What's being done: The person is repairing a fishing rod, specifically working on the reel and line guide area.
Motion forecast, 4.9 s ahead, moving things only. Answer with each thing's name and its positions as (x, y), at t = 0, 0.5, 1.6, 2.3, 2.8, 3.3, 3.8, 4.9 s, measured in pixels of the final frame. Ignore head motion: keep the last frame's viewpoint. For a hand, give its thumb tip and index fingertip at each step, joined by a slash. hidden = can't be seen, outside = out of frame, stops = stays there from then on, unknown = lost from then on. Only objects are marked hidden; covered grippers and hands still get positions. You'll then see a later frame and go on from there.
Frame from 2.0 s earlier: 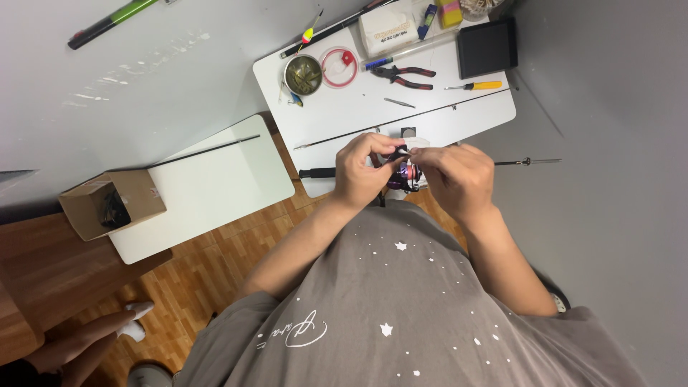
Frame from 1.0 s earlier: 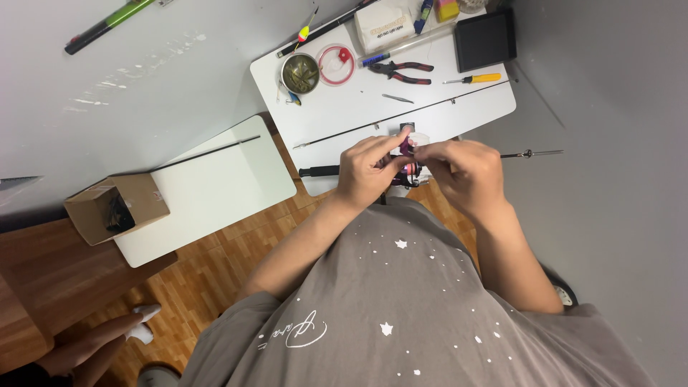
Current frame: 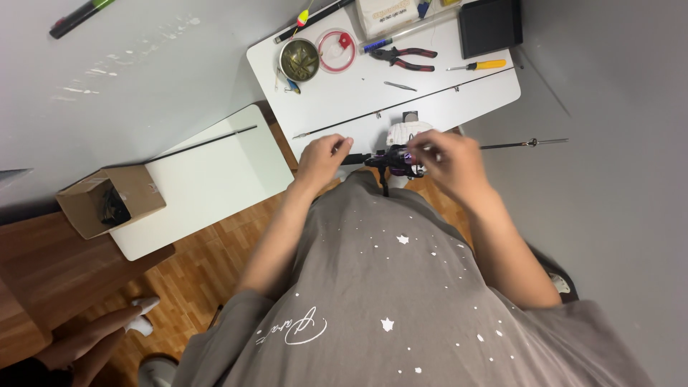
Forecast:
cotton swab: (419, 148) hidden hidden hidden (428, 158) (434, 160) stops
purple reel cover: (339, 147) (355, 159) (360, 158) (375, 162) (383, 163) stops
left hand: (352, 142)/(348, 146) (345, 144)/(358, 156) (354, 143)/(362, 155) (375, 156)/(378, 163) (386, 169)/(386, 169) (388, 173)/(384, 173) (390, 177)/(386, 167) (390, 173)/(389, 164)
right hand: (413, 150)/(411, 143) (372, 158)/(369, 155) (373, 161)/(371, 158) (405, 162)/(402, 159) (435, 164)/(436, 160) (443, 165)/(441, 162) (443, 163)/(444, 161) (446, 159)/(447, 155)

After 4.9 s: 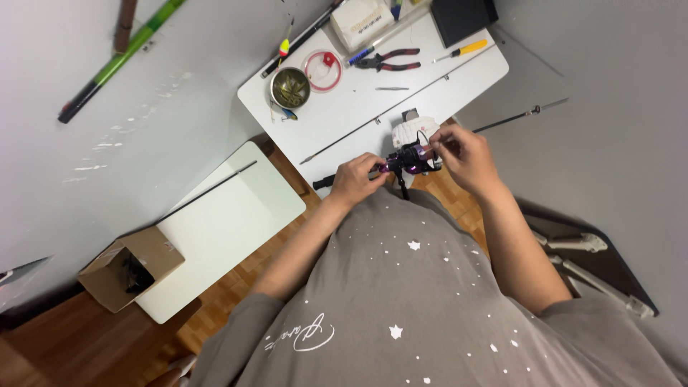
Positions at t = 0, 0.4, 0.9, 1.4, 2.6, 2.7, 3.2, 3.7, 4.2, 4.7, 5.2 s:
yellow-handled screwdriver: (466, 49) (466, 49) (466, 49) (466, 49) (497, 48) (517, 69) (523, 159) (523, 175) (508, 156) (451, 141) (449, 139)
cotton swab: (429, 146) (437, 100) (414, 82) (409, 81) (408, 90) stops
left hand: (386, 172)/(383, 164) (391, 167)/(388, 156) (373, 184)/(355, 156) (345, 176)/(335, 164) (339, 139)/(336, 132) (345, 126)/(343, 120) (366, 103)/(364, 95) (362, 97)/(360, 96) (374, 126)/(370, 124) (373, 178)/(373, 175) (375, 182)/(377, 177)
right hand: (433, 144)/(434, 141) (429, 97)/(429, 94) (420, 75)/(420, 70) (416, 77)/(416, 73) (451, 51)/(446, 48) (463, 58)/(458, 55) (522, 154)/(519, 146) (519, 166)/(516, 158) (500, 148)/(496, 139) (441, 136)/(434, 129) (438, 134)/(430, 129)

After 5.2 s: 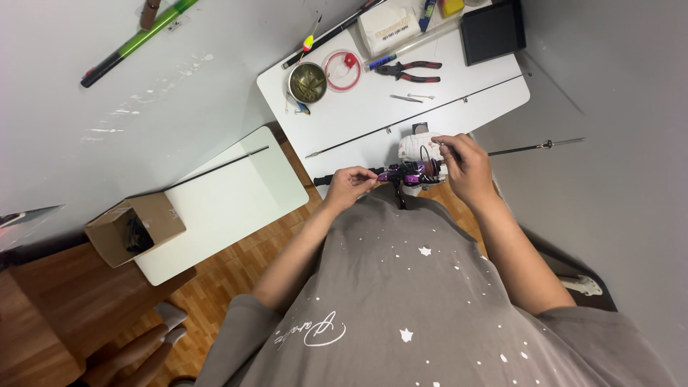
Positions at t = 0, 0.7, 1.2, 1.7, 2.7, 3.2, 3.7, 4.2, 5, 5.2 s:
yellow-handled screwdriver: (451, 153) (447, 150) (439, 143) (414, 138) (355, 142) (327, 150) (322, 158) (319, 161) stops
right hand: (442, 147)/(435, 140) (437, 144)/(430, 138) (429, 137)/(423, 134) (419, 155)/(397, 126) (356, 147)/(358, 131) (329, 161)/(327, 147) (328, 170)/(322, 154) (328, 169)/(317, 156) (336, 164)/(311, 157) (336, 164)/(310, 155)

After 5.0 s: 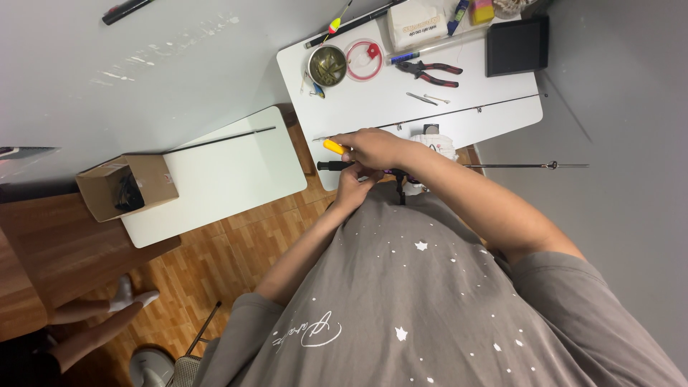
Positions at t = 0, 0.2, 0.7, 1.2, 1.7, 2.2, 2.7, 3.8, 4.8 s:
yellow-handled screwdriver: (338, 148) (337, 148) (335, 159) (337, 157) (335, 159) (337, 161) (334, 162) (340, 167) (332, 176)
right hand: (354, 154)/(328, 142) (353, 154)/(328, 141) (343, 171)/(326, 150) (343, 169)/(318, 148) (342, 167)/(318, 154) (341, 175)/(321, 161) (343, 169)/(320, 161) (348, 180)/(322, 164) (342, 185)/(321, 175)

